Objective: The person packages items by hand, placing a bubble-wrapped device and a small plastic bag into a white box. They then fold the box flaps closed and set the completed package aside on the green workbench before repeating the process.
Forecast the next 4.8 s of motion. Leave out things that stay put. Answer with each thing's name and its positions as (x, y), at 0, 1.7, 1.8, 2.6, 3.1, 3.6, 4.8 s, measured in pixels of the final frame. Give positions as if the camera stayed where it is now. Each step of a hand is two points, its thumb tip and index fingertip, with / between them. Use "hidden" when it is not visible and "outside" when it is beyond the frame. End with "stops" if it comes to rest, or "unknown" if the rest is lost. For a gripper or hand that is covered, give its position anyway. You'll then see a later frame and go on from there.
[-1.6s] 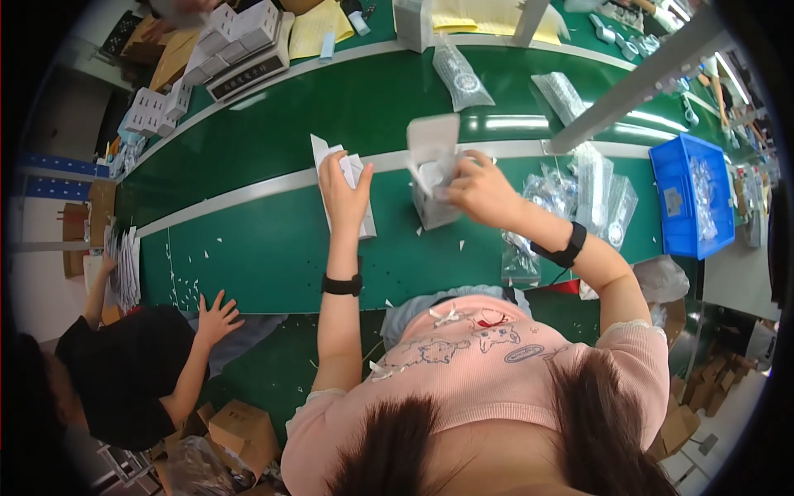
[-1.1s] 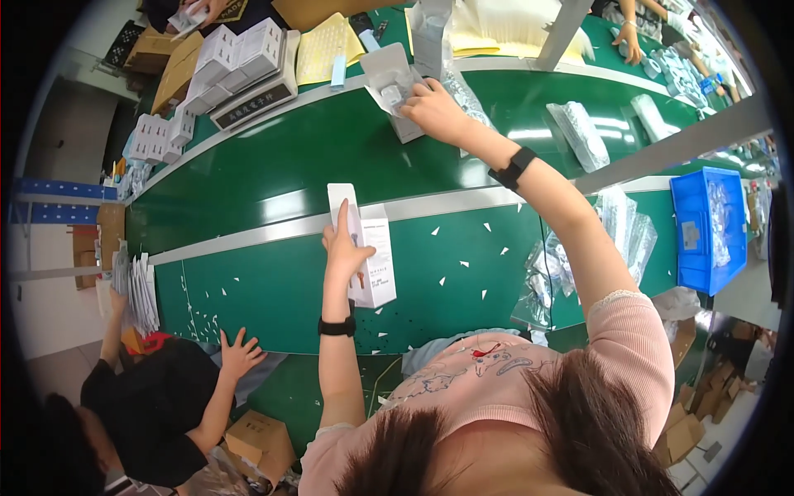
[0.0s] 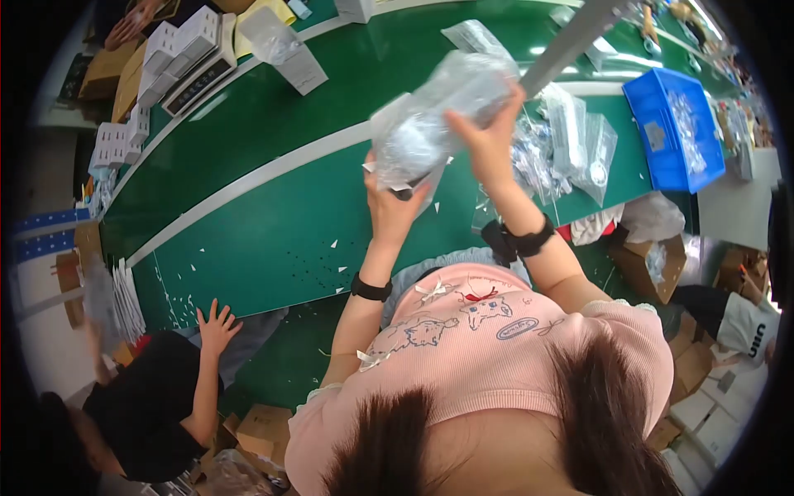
white carton: (416, 184) (372, 158) (364, 148) (199, 137) stops
bubble-wrapped device: (440, 114) (378, 150) (371, 143) (298, 57) hidden hidden hidden
bubble-wrapped device: (478, 43) (478, 43) (478, 43) (478, 43) (383, 69) (391, 101) (443, 123)
bubble-wrapped device: (583, 35) (583, 35) (583, 35) (583, 35) (583, 35) (583, 35) (476, 25)
left hand: (427, 187)/(390, 168) (353, 140)/(343, 146) (345, 133)/(335, 139) (364, 154)/(337, 146) (392, 214)/(375, 206) (396, 213)/(380, 206) (394, 222)/(378, 215)
right hand: (454, 112)/(500, 75) (426, 173)/(414, 159) (431, 168)/(420, 153) (443, 157)/(433, 142) (392, 76)/(401, 49) (403, 103)/(404, 74) (481, 50)/(483, 25)

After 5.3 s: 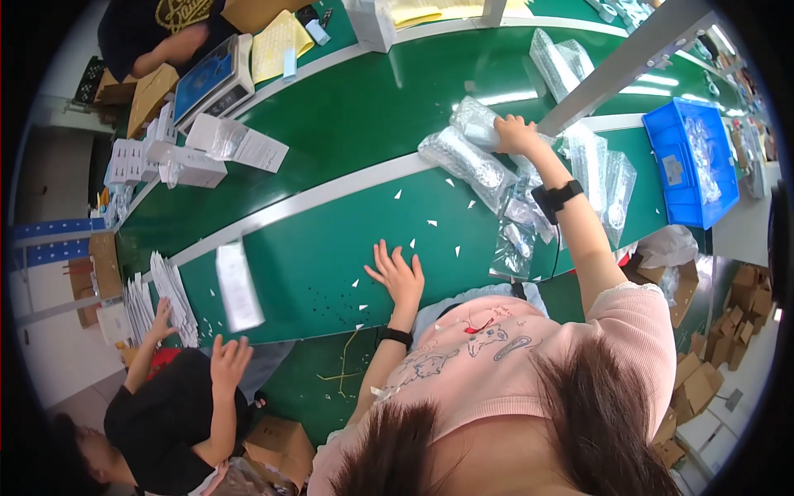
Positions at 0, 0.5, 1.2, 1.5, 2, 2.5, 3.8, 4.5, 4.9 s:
white carton: (238, 285) (287, 256) (401, 208) (420, 223) (407, 238) (419, 208) (383, 183) (283, 93) (283, 93)
white carton: hidden hidden hidden hidden hidden hidden hidden (268, 254) (286, 236)
bubble-wrapped device: (481, 124) (486, 134) (511, 113) (484, 192) (455, 261) (443, 283) (370, 213) hidden hidden
small plastic accessory bag: hidden hidden hidden hidden hidden (545, 160) (393, 185) hidden hidden
left hand: (414, 257)/(398, 249) (306, 234)/(274, 235) (417, 227)/(384, 185) (444, 227)/(403, 200) (441, 229)/(397, 209) (439, 228)/(393, 205) (357, 170)/(351, 173) (295, 114)/(262, 110) (297, 217)/(266, 209)
right hand: (496, 146)/(495, 121) (479, 135)/(482, 110) (507, 102)/(532, 59) (465, 148)/(514, 115) (510, 171)/(507, 148) (546, 178)/(549, 162) (461, 183)/(444, 164) (455, 132)/(457, 107) (462, 160)/(453, 116)

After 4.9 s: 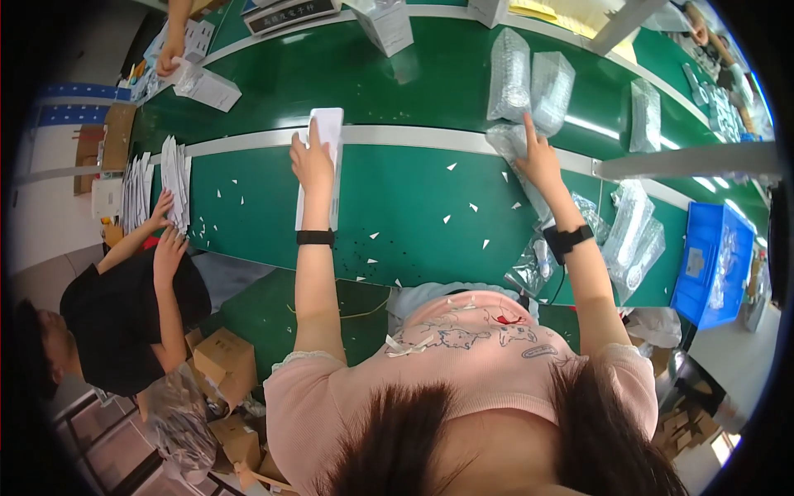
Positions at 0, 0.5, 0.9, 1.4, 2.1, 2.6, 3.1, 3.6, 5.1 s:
white carton: (323, 161) (391, 210) (452, 232) (504, 258) (468, 202) (461, 199) (457, 195) (467, 198) (444, 8)
bubble-wrapped device: (521, 167) (531, 211) (547, 184) (507, 175) (456, 186) (460, 183) (459, 183) (466, 180) (443, 15)
small plastic accessory bag: hidden hidden hidden hidden (569, 207) (569, 208) (549, 190) (490, 198) (446, 19)
left hand: (338, 146)/(309, 127) (404, 185)/(403, 139) (460, 222)/(458, 178) (504, 220)/(469, 192) (458, 220)/(424, 182) (455, 205)/(446, 191) (449, 209)/(440, 190) (452, 205)/(445, 194) (394, 85)/(360, 54)
right hand: (521, 160)/(531, 116) (539, 196)/(566, 148) (568, 178)/(581, 160) (531, 197)/(568, 173) (571, 230)/(574, 213) (567, 225)/(577, 219) (562, 212)/(568, 197) (513, 223)/(490, 208) (449, 37)/(443, 30)

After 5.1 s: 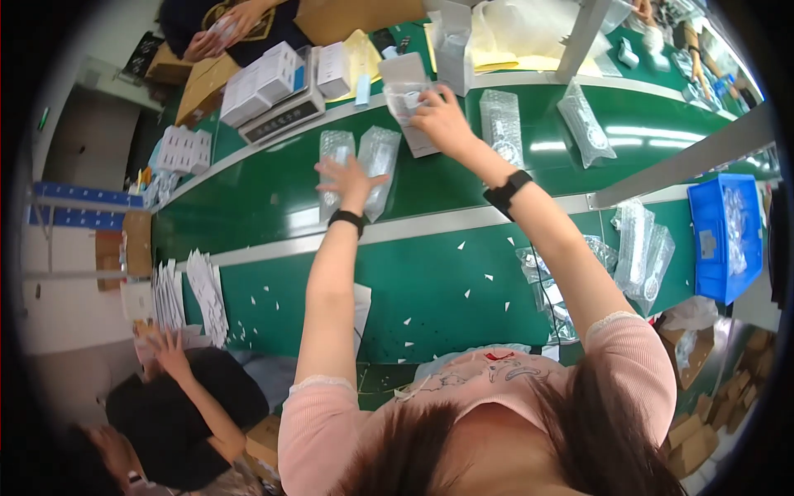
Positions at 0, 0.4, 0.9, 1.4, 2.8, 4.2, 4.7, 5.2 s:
white carton: (412, 105) (390, 121) (390, 121) (390, 121) (390, 121) hidden hidden hidden
white carton: (360, 316) (360, 316) (360, 316) (360, 316) (411, 296) (464, 268) (465, 292) (477, 291)
bubble-wrapped device: (413, 102) (391, 113) hidden hidden hidden hidden hidden hidden
pair of bubble-wrapped devices: (356, 170) (344, 174) (342, 200) (558, 256) (596, 246) stops
bubble-wrapped device: (501, 130) (480, 138) (539, 225) (671, 261) (676, 269) stops
bubble-wrapped device: (586, 124) (586, 124) (586, 124) (586, 124) (586, 124) (533, 179) (471, 228) (470, 263)
small plastic accessory bag: (417, 104) (394, 115) hidden hidden hidden hidden hidden hidden
left hand: (389, 180)/(351, 156) (368, 186)/(341, 171) (330, 199)/(336, 195) (557, 260)/(556, 249) (410, 296)/(390, 259) (482, 271)/(440, 250) (490, 274)/(448, 262) (485, 293)/(454, 275)
right hand: (424, 127)/(417, 122) (463, 121)/(479, 92) (538, 212)/(538, 177) (677, 254)/(695, 243) (533, 255)/(530, 233) (557, 184)/(588, 157) (482, 259)/(490, 236) (537, 245)/(540, 230)

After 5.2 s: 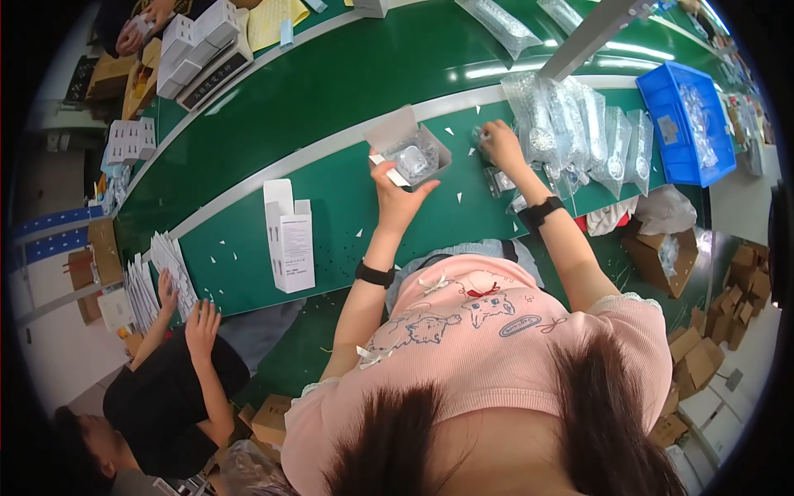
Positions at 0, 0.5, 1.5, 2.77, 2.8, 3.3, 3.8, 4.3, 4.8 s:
white carton: (409, 151) (403, 157) (347, 40) (200, 137) stops
white carton: (289, 238) (289, 238) (300, 232) (405, 138) (406, 141) (411, 156) (408, 162) (397, 158) (398, 160)
bubble-wrapped device: (413, 157) (408, 158) (360, 60) hidden hidden hidden hidden hidden hidden
bubble-wrapped device: (499, 25) (499, 25) (499, 25) (450, 107) (447, 115) (423, 166) (416, 163) (406, 157) (404, 160)
small plastic accessory bag: (483, 139) (421, 161) (356, 47) hidden hidden hidden hidden hidden hidden
small plastic accessory bag: hidden hidden hidden (516, 174) (516, 174) (502, 182) (469, 159) (416, 173) (422, 178)
left hand: (433, 180)/(393, 163) (403, 164)/(389, 164) (322, 231)/(288, 206) (438, 166)/(393, 156) (436, 167)/(391, 159) (431, 181)/(382, 165) (400, 167)/(387, 171) (391, 160)/(378, 167) (396, 166)/(384, 170)
right hand: (483, 138)/(484, 123) (438, 170)/(440, 158) (362, 71)/(364, 29) (432, 117)/(461, 83) (426, 130)/(449, 96) (512, 180)/(501, 159) (467, 146)/(479, 127) (434, 182)/(433, 171) (438, 168)/(435, 161)

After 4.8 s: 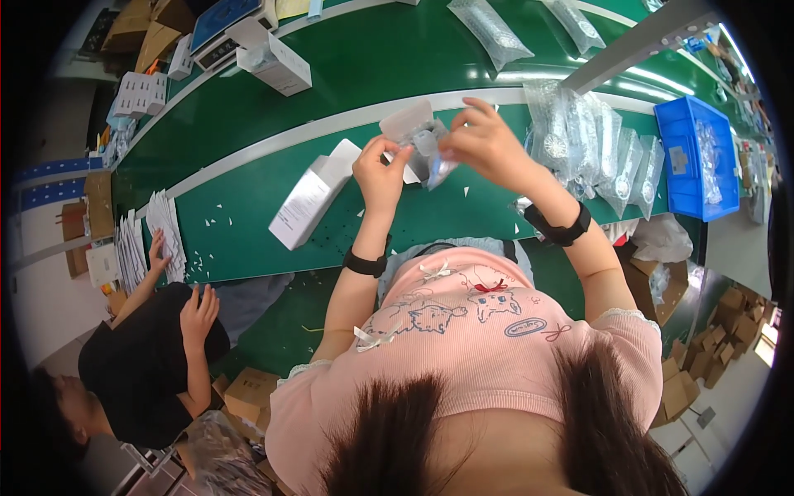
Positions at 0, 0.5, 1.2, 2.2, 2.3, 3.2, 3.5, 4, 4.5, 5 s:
white carton: (416, 143) (409, 143) (360, 8) (320, 31) stops
white carton: (310, 198) (310, 198) (313, 197) (350, 191) (355, 176) (464, 144) (428, 140) (413, 153) (411, 150) (406, 146)
bubble-wrapped device: (490, 31) (490, 31) (490, 31) (430, 54) (452, 71) (514, 152) (449, 158) (419, 169) (406, 167) (397, 159)
small plastic accessory bag: (438, 164) (420, 153) (367, 19) (329, 23) (329, 23) hidden hidden hidden hidden hidden
small plastic accessory bag: hidden hidden (536, 206) (536, 206) (536, 206) (536, 206) (532, 204) (485, 175) (450, 161) (410, 166)
left hand: (408, 150)/(395, 152) (405, 145)/(394, 151) (345, 205)/(329, 160) (379, 208)/(376, 157) (383, 199)/(379, 141) (479, 179)/(429, 140) (445, 168)/(394, 146) (405, 167)/(397, 163) (394, 155)/(385, 160) (395, 153)/(387, 156)
right hand: (452, 157)/(450, 150) (440, 180)/(444, 173) (384, 41)/(393, 38) (440, 58)/(443, 17) (465, 71)/(469, 30) (474, 154)/(485, 116) (532, 194)/(539, 170) (491, 174)/(490, 148) (471, 169)/(454, 158) (429, 174)/(419, 159)

